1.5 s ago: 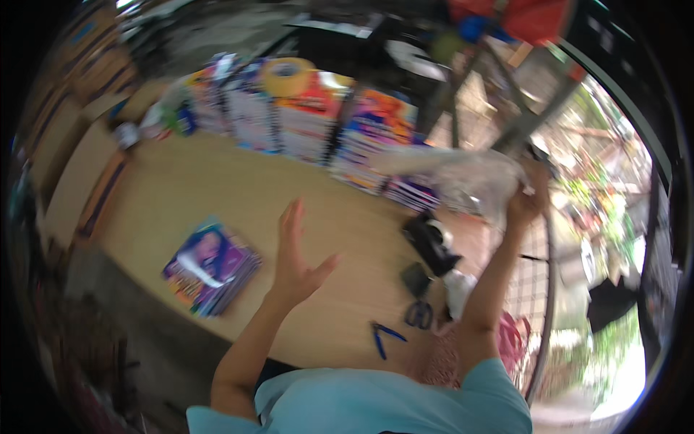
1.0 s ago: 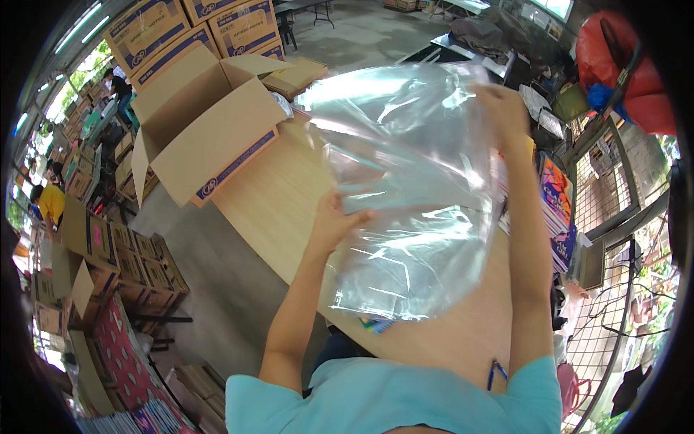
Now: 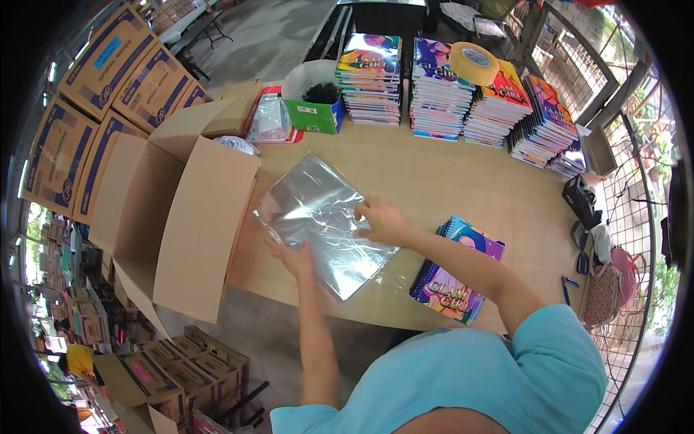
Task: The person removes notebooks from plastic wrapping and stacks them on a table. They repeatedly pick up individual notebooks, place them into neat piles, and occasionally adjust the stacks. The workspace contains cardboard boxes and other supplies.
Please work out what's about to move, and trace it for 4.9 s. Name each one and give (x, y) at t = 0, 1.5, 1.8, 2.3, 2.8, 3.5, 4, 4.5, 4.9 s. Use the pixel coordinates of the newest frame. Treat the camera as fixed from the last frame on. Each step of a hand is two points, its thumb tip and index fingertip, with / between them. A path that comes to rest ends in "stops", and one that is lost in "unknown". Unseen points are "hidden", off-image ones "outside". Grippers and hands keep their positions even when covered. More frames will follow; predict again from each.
clear plastic bags: (323, 225) (321, 252) (309, 260) (365, 249) (614, 257) (610, 236) (619, 230) stops
purple notebook stack with blue-haired girl cover: (458, 271) (458, 271) (458, 271) (458, 271) (458, 271) (458, 271) (458, 271) (453, 270) (515, 257)
left hand: (297, 240)/(279, 236) (284, 248)/(290, 246) (273, 258)/(271, 259) (314, 267)/(292, 246) (594, 261)/(600, 240) (598, 262)/(595, 245) (390, 274)/(376, 263) (437, 268)/(432, 263) (499, 255)/(493, 247)
right hand: (359, 236)/(358, 216) (339, 231)/(343, 223) (331, 236)/(342, 232) (367, 217)/(362, 200) (628, 259)/(628, 247) (625, 223)/(628, 213) (544, 268)/(537, 257) (473, 267)/(471, 262) (532, 249)/(520, 252)

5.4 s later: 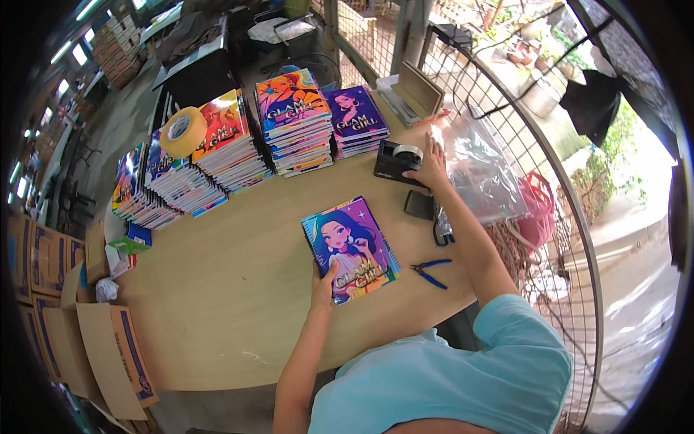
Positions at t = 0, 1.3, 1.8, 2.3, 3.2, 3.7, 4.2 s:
purple notebook stack with blue-haired girl cover: (350, 250) (347, 251) (366, 228) (388, 182) (371, 182) stops
black tape dispenser: (402, 164) (427, 147) stops
notebook stack with orange-haired girl cover: (292, 103) (292, 103) (292, 103) (292, 103) (292, 103) (294, 103) (295, 131)
left hand: (334, 262)/(328, 254) (326, 271)/(326, 259) (350, 243)/(343, 234) (373, 191)/(365, 188) (259, 132)/(268, 143) (254, 121)/(279, 132) (252, 149)/(278, 153)
right hand: (409, 174)/(430, 133) (419, 270)/(417, 248) (394, 213)/(388, 210) (407, 175)/(401, 172) (331, 83)/(340, 95) (309, 89)/(311, 102) (312, 119)/(312, 127)

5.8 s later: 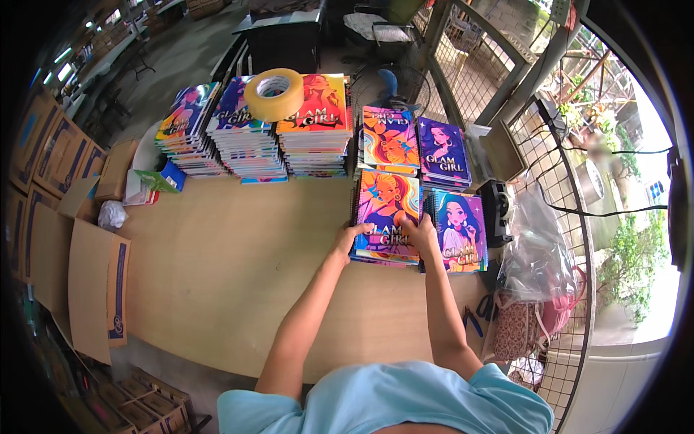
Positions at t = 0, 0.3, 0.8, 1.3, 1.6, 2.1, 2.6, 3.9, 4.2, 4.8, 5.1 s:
notebook stack with orange-haired girl cover: (387, 215) (390, 219) (391, 218) (388, 229) (382, 224) stops
single notebook with orange-haired girl cover: (389, 137) (388, 138) (408, 126) (390, 214) stops
roll of yellowish packing tape: (273, 94) (273, 94) (273, 94) (273, 94) (273, 94) (296, 74) (453, 327) (151, 261) (137, 230) stops
left hand: (371, 225)/(374, 221) (375, 230)/(348, 212) (374, 227)/(349, 201) (370, 223)/(356, 198) (361, 217)/(334, 186) (308, 172)/(302, 136) (304, 165)/(300, 128) (156, 261)/(152, 266) (230, 189)/(223, 174) (294, 192)/(286, 161) (308, 183)/(290, 154)
right hand: (400, 217)/(418, 219) (404, 169)/(397, 141) (430, 153)/(420, 138) (398, 257)/(392, 242) (338, 181)/(339, 160) (295, 104)/(310, 81) (435, 348)/(446, 334) (308, 333)/(296, 312) (361, 206)/(371, 181) (343, 103)/(348, 112) (343, 106)/(339, 115)

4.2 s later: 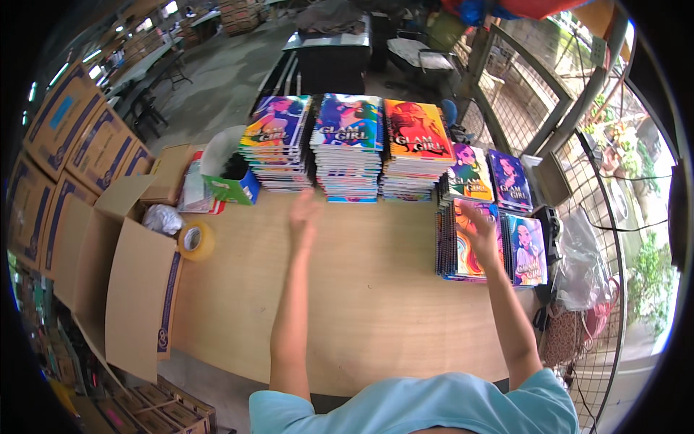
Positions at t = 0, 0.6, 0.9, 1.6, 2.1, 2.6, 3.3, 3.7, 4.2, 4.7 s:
notebook stack with red and yellow cover: (418, 135) (418, 135) (418, 135) (411, 137) (416, 148) (423, 145) (402, 228) (411, 226) stops
left hand: (319, 207)/(308, 190) (380, 212)/(371, 182) (393, 205)/(373, 175) (399, 207)/(376, 182) (366, 168)/(380, 174) (389, 158)/(387, 165) (368, 242)/(367, 240) (390, 244)/(387, 243) (313, 180)/(309, 180) (308, 140)/(317, 156)
right hand: (456, 227)/(463, 204) (430, 131)/(428, 139) (428, 133)/(421, 141) (427, 139)/(419, 143) (432, 149)/(422, 160) (432, 150)/(425, 153) (413, 237)/(415, 224) (418, 236)/(435, 218) (390, 129)/(393, 143) (360, 124)/(364, 139)

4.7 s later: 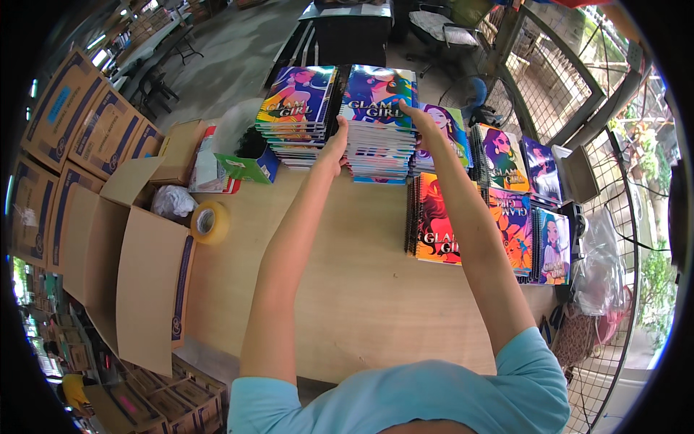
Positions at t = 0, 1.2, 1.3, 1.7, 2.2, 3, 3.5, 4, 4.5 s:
notebook stack with blue and green cover: (381, 100) (377, 120) (374, 121) (387, 173) (372, 211) (378, 214) stops
left hand: (346, 114)/(353, 131) (339, 132)/(358, 143) (338, 136)/(356, 145) (332, 200)/(342, 189) (336, 225)/(349, 223) (254, 125)/(260, 129) (258, 134)/(273, 143) (264, 90)/(291, 112) (279, 98)/(294, 120)
right hand: (404, 100)/(406, 116) (394, 132)/(405, 141) (391, 133)/(403, 140) (405, 197)/(425, 167) (381, 230)/(406, 205) (337, 113)/(358, 107) (324, 100)/(334, 109) (332, 89)/(333, 103) (329, 96)/(331, 110)

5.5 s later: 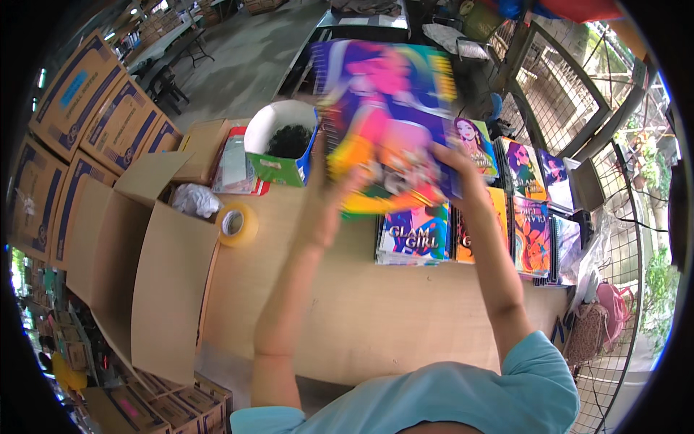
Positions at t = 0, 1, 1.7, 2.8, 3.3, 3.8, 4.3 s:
notebook stack with purple, pink and yellow cover: (385, 127) (536, 334) (557, 318) stops
notebook stack with orange-faced girl cover: (345, 148) (345, 148) (345, 148) (345, 148) (344, 133) (336, 165) (325, 295)
left hand: (363, 172)/(347, 136) (526, 351)/(518, 332) (549, 317)/(534, 301) (323, 213)/(320, 196) (314, 144)/(325, 153) (303, 172)/(309, 175) (296, 324)/(303, 316)
right hand: (440, 151)/(433, 141) (548, 350)/(544, 332) (570, 323)/(567, 309) (372, 194)/(377, 190) (365, 146)/(375, 158) (346, 184)/(360, 200) (345, 318)/(363, 305)

